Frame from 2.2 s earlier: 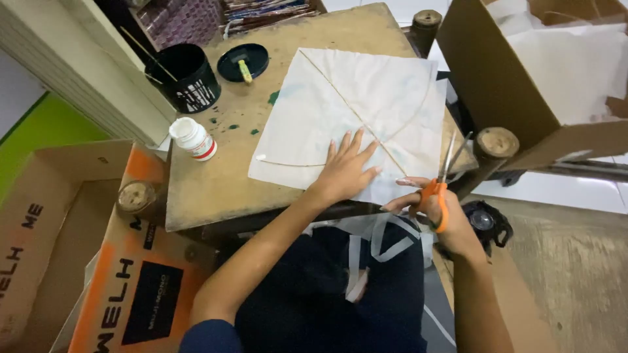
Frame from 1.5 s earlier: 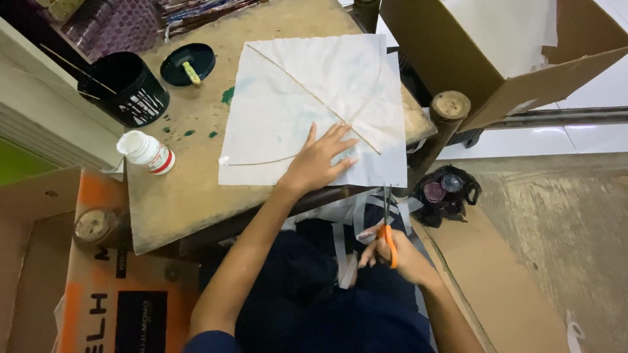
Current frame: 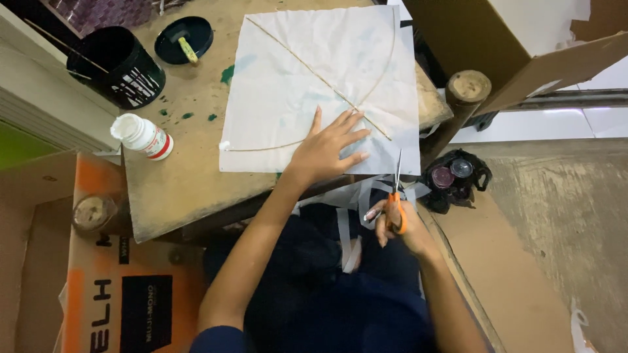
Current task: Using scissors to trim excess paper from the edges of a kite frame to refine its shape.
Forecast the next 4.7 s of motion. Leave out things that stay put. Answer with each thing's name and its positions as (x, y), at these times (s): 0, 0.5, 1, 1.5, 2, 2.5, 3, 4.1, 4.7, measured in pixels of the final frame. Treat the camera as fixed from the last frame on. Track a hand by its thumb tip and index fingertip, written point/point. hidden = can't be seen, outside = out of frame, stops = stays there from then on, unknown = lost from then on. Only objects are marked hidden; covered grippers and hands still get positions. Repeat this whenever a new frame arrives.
orange-handled scissors: (395, 194) (395, 196) (395, 196) (395, 194) (397, 191) (396, 189) (396, 184) (383, 198) (382, 196)
white paper kite with bamboo frame: (323, 90) (322, 91) (322, 91) (321, 92) (321, 91) (320, 91) (322, 92) (314, 105) (314, 107)
left hand: (368, 155)/(371, 134) (368, 158)/(370, 134) (368, 158)/(371, 133) (369, 158)/(370, 132) (369, 159)/(370, 133) (369, 159)/(370, 132) (369, 160)/(370, 133) (354, 163)/(361, 131) (352, 161)/(351, 127)
right hand: (393, 199)/(368, 218) (393, 201)/(368, 220) (389, 202)/(368, 219) (387, 201)/(367, 219) (391, 196)/(372, 213) (391, 197)/(371, 213) (386, 192)/(371, 208) (377, 204)/(358, 222) (371, 203)/(360, 219)

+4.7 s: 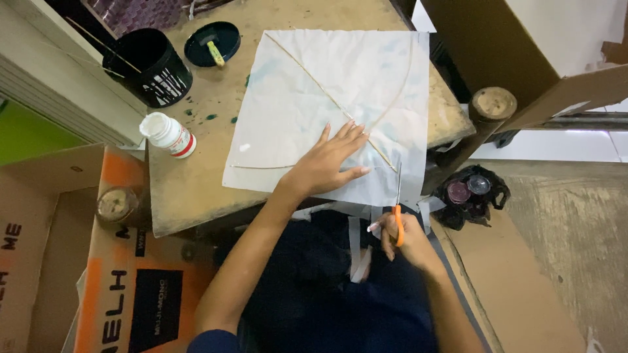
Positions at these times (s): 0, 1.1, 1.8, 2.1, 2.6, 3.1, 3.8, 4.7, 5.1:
white paper kite with bamboo frame: (336, 115) (336, 121) (335, 126) (333, 129) (332, 132) (329, 139) (328, 145) (324, 151) (324, 155)
left hand: (370, 171)/(371, 137) (372, 188)/(373, 150) (369, 194)/(373, 156) (368, 197)/(371, 160) (367, 183)/(373, 150) (367, 188)/(370, 156) (369, 199)/(366, 166) (368, 198)/(366, 168) (368, 204)/(367, 173)
right hand: (387, 214)/(374, 229) (386, 214)/(383, 247) (384, 214)/(383, 244) (385, 215)/(384, 250) (378, 216)/(384, 247) (379, 218)/(384, 246) (381, 218)/(384, 243) (380, 218)/(381, 245) (381, 220)/(385, 240)

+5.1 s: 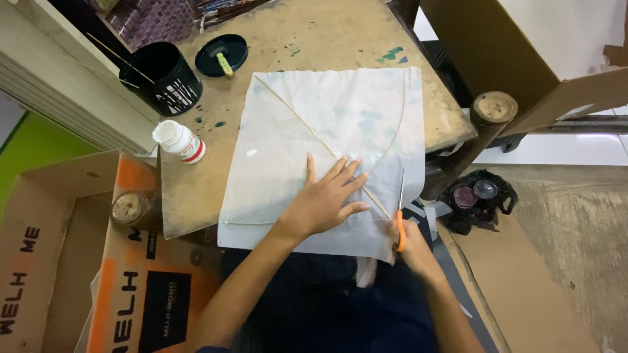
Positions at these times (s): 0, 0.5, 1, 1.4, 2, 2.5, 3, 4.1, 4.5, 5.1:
white paper kite with bamboo frame: (327, 159) (326, 161) (325, 165) (325, 164) (324, 169) (322, 174) (323, 176) (321, 188) stops
left hand: (369, 206)/(369, 176) (370, 211)/(369, 180) (366, 177)/(368, 161) (388, 161)/(390, 143) (386, 172)/(392, 151) (386, 178)/(391, 155) (385, 179)/(390, 158) (382, 195)/(391, 173) (382, 194)/(390, 172) (376, 195)/(385, 170)

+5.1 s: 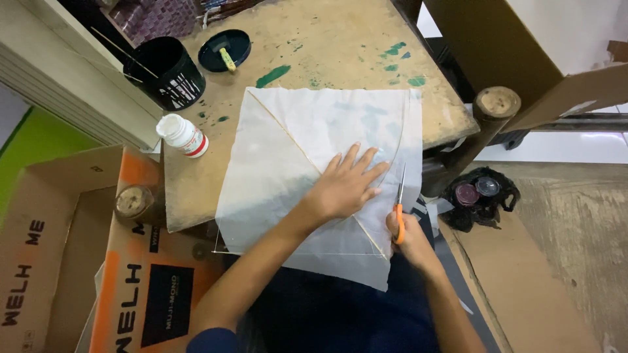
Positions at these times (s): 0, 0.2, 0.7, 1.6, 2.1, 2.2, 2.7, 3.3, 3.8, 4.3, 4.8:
white paper kite with bamboo frame: (323, 182) (322, 182) (322, 180) (321, 185) (321, 186) (322, 186) (321, 187) (321, 189) (321, 191) (318, 192) (316, 194)
left hand: (378, 190)/(387, 165) (387, 173)/(389, 149) (388, 179)/(380, 137) (388, 185)/(380, 142) (389, 185)/(380, 141) (390, 185)/(380, 142) (388, 189)/(379, 144) (389, 193)/(378, 147) (388, 198)/(378, 151) (380, 184)/(369, 141) (379, 188)/(370, 145)

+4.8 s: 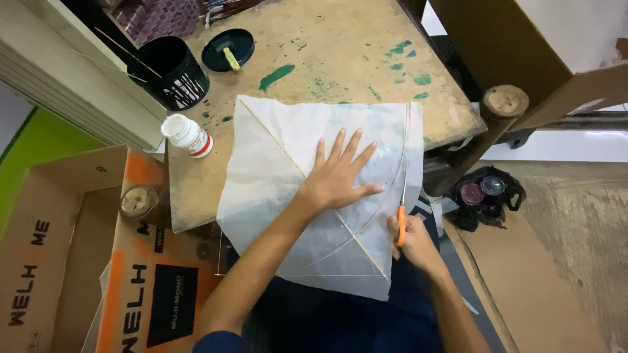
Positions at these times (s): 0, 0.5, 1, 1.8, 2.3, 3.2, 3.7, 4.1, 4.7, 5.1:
left hand: (385, 189)/(375, 145) (386, 194)/(375, 150) (383, 198)/(375, 153) (384, 206)/(376, 160) (381, 200)/(371, 155) (383, 195)/(380, 152) (383, 198)/(380, 155) (383, 197)/(379, 155) (380, 201)/(378, 158) (365, 177)/(361, 139)

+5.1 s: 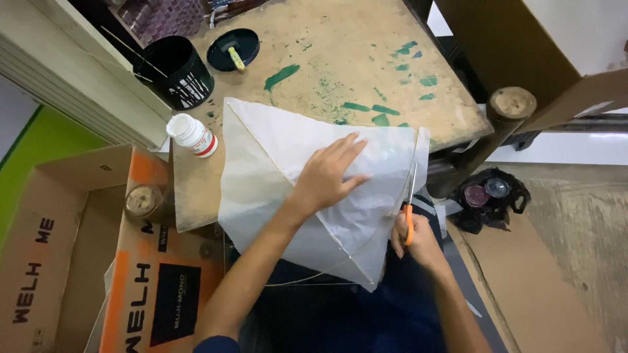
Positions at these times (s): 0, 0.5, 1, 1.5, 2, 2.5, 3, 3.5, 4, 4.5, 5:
orange-handled scissors: (409, 205) (408, 206) (408, 207) (405, 204) (406, 203) (406, 200) (406, 197) (407, 195) (406, 193) (407, 191) (427, 194)
white paper kite with bamboo frame: (316, 198) (314, 208) (313, 218) stops
left hand: (370, 179)/(367, 141) (353, 155)/(348, 136) (356, 162)/(346, 134) (357, 166)/(347, 137) stops
right hand: (395, 214)/(398, 245) (392, 216)/(400, 242) (392, 217)/(401, 241) (388, 218)/(396, 237) (388, 218)/(398, 237) (388, 214)/(398, 234) (389, 211)/(397, 231) (391, 210)/(400, 230) (390, 204)/(397, 226) (391, 204)/(398, 225) (408, 207)/(405, 220)

